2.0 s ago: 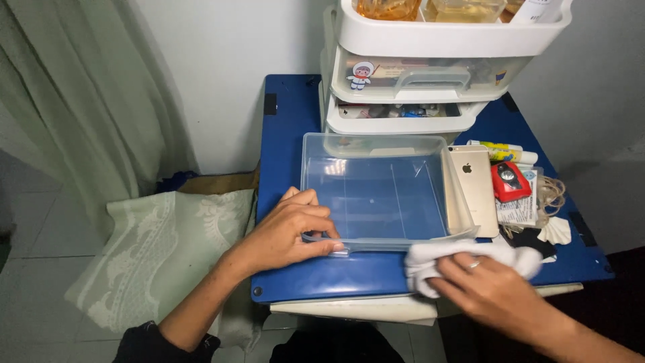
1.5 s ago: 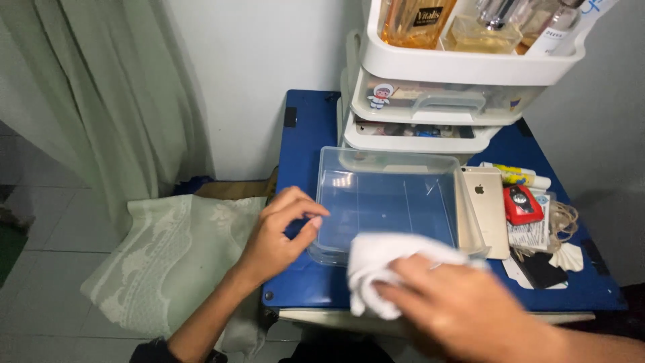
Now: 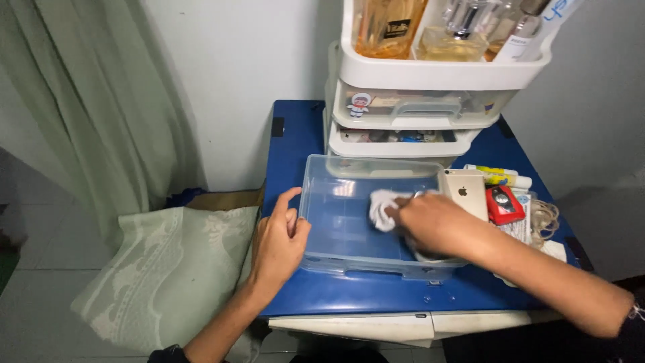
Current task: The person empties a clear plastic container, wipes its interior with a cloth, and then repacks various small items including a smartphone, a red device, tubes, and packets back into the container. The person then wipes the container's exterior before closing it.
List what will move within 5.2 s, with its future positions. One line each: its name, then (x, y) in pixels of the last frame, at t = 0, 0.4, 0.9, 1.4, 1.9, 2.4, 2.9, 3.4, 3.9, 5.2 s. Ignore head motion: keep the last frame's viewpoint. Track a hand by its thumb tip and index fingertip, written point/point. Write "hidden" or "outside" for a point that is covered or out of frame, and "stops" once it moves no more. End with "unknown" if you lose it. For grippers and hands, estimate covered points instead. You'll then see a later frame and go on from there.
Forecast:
white cloth: (386, 210) (352, 229) (548, 154) (507, 140) (504, 144) stops
gold iPhone: (465, 195) (465, 195) (465, 195) (465, 195) (478, 198) (397, 201) (350, 227) (332, 227) (329, 224) (332, 222)
red headlamp: (504, 204) (504, 204) (504, 204) (504, 204) (504, 204) (504, 204) (504, 204) (504, 204) (504, 204) (477, 194)
left hand: (297, 222)/(300, 195) (299, 223)/(297, 192) (367, 265)/(358, 246) (384, 264)/(389, 263) (344, 260)/(341, 244) (329, 272)/(331, 268) (333, 278)/(335, 274) (337, 277)/(341, 272) (336, 276)/(340, 272) (309, 258)/(322, 243)
right hand: (411, 228)/(408, 229) (373, 238)/(363, 238) (591, 142)/(569, 120) (500, 151)/(492, 150) (487, 155)/(474, 156) (416, 154)/(404, 153) (356, 184)/(351, 193) (339, 194)/(341, 188) (356, 269)/(335, 214) (479, 216)/(477, 162)

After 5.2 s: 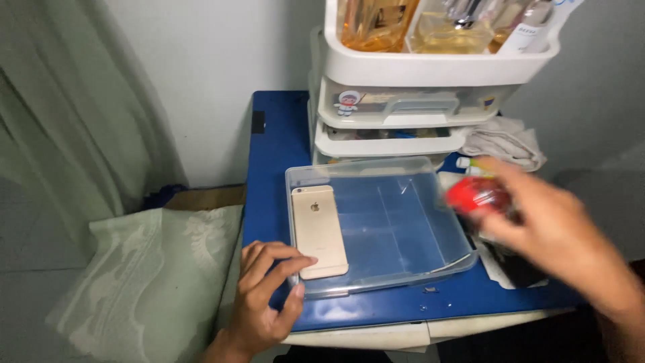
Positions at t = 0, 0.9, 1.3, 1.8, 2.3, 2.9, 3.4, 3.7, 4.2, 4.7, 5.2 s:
red headlamp: (477, 197) (334, 194) (356, 197) (357, 201) (357, 201) (357, 201) (357, 200) (357, 200) (354, 217) (324, 232) (324, 229)
small white box: (446, 185) (446, 185) (446, 185) (453, 187) (458, 188) (357, 208) (311, 192) (317, 189) stops
left hand: (300, 283)/(314, 264) (306, 285)/(315, 270) (306, 283)/(316, 270) (317, 289)/(320, 277) (363, 282)/(360, 275) (336, 278)/(337, 272) (340, 285)/(337, 283) (340, 284)/(337, 282) (314, 273)/(310, 247) (316, 271)/(319, 251) (346, 280)/(351, 271)
right hand: (480, 223)/(478, 164) (331, 205)/(331, 174) (348, 215)/(352, 175) (435, 187)/(434, 173) (457, 210)/(445, 159) (366, 236)/(337, 178) (324, 211)/(308, 183) (359, 208)/(352, 170) (363, 249)/(348, 191) (328, 261)/(328, 216) (511, 194)/(510, 184)

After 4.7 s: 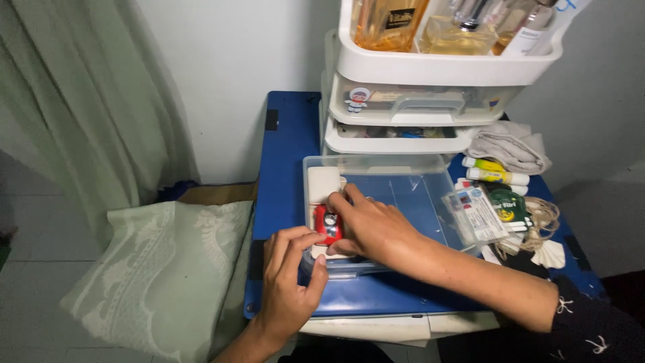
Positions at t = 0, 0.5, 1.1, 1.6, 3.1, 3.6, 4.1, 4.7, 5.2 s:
ID card in plastic sleeve: (477, 215) (477, 215) (487, 207) (479, 216) (375, 194) (371, 192) (390, 191) stops
purple and yellow card: hidden hidden hidden hidden (470, 199) (470, 199) (462, 212) (506, 182) (369, 197)
left hand: (320, 256)/(323, 238) (348, 266)/(353, 257) (383, 269)/(386, 263) (385, 273)/(386, 266) (375, 272)/(381, 266) (375, 270)/(380, 264) (375, 271)/(380, 262) (372, 275)/(377, 266) (369, 270)/(376, 264)
right hand: (332, 252)/(333, 209) (512, 194)/(511, 185) (469, 206)/(472, 172) (464, 215)/(463, 175) (373, 244)/(370, 171) (372, 230)/(351, 187) (468, 221)/(466, 189) (517, 178)/(497, 147) (385, 180)/(377, 165)

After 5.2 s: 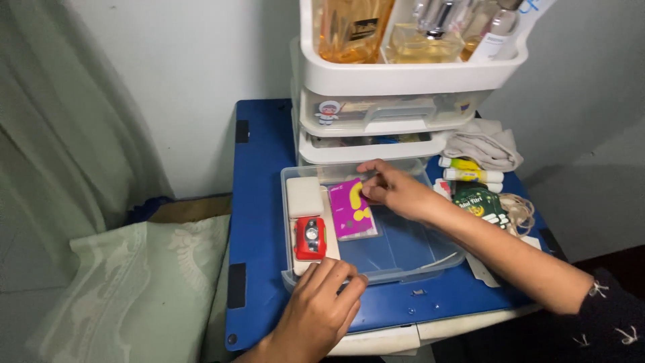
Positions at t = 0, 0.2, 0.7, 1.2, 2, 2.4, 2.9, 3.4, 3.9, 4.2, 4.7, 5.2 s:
dark green gift tags: (481, 206) (481, 206) (481, 206) (486, 204) (347, 197) (354, 209) (350, 208) (354, 208) (386, 201) stops
yellow and white glue stick: (473, 175) (473, 175) (473, 175) (473, 175) (473, 175) (473, 175) (473, 175) (473, 175) (475, 174) (476, 172) (423, 177) (434, 199)
right hand: (366, 189)/(357, 173) (368, 227)/(362, 192) (486, 204)/(494, 179) (475, 212)/(486, 165) (359, 204)/(350, 172) (359, 204)/(362, 188) (359, 224)/(355, 183) (360, 220)/(347, 183) (456, 176)/(446, 162) (489, 176)/(465, 166) (411, 213)/(396, 194) (430, 182)/(421, 172)

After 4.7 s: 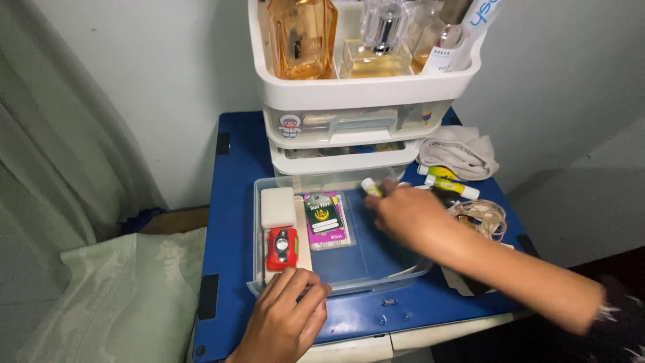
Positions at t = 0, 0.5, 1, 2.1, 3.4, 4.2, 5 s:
yellow and white glue stick: (374, 190) (358, 219) stops
yellow and white glue stick: (453, 187) (443, 182) (435, 177) (381, 209) (379, 220) stops
yellow and white glue stick: (437, 171) (437, 171) (437, 171) (437, 171) (353, 212) (368, 214) (368, 214)
left hand: (325, 300)/(329, 294) (326, 300)/(328, 296) (330, 306)/(331, 289) (348, 237)/(349, 225) (325, 223)/(330, 220) (344, 234)/(345, 223) (340, 240)/(343, 229)
right hand: (382, 223)/(368, 204) (399, 192)/(391, 182) (462, 197)/(444, 168) (383, 204)/(377, 182) (343, 207)/(348, 187) (447, 178)/(445, 173) (451, 212)/(452, 190)

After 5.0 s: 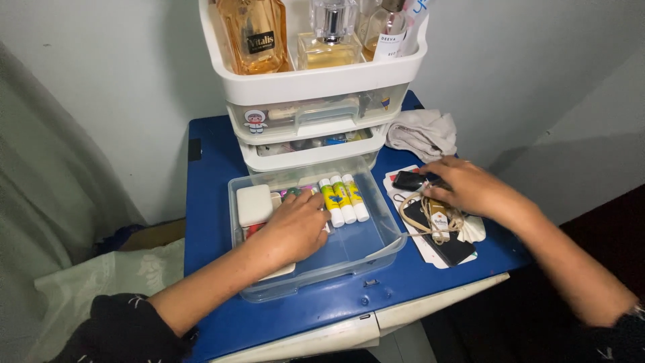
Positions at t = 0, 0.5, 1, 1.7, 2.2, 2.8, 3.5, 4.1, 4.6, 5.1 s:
small black case: (410, 180) (413, 162) (369, 236) stops
small bottle with beige cord: (440, 219) (440, 219) (440, 219) (440, 219) (432, 210) (444, 196) (318, 197) stops
white shell charm with strap: (472, 229) (472, 229) (472, 229) (472, 229) (472, 229) (472, 229) (472, 229) (472, 229) (464, 230) (458, 205)
left hand: (322, 230)/(324, 220) (320, 226)/(327, 213) (320, 223)/(328, 211) (322, 229)/(329, 218) (313, 225)/(317, 215) (302, 230)/(305, 215) (274, 215)/(269, 209) (291, 212)/(299, 200) (310, 211)/(316, 197) (294, 203)/(298, 198)
right hand: (424, 192)/(423, 172) (416, 175)/(413, 146) (384, 246)/(366, 222) (430, 213)/(434, 178) (422, 207)/(434, 190) (440, 170)/(436, 172) (313, 185)/(329, 186) (334, 168)/(327, 166) (436, 235)/(432, 194) (467, 185)/(466, 180)

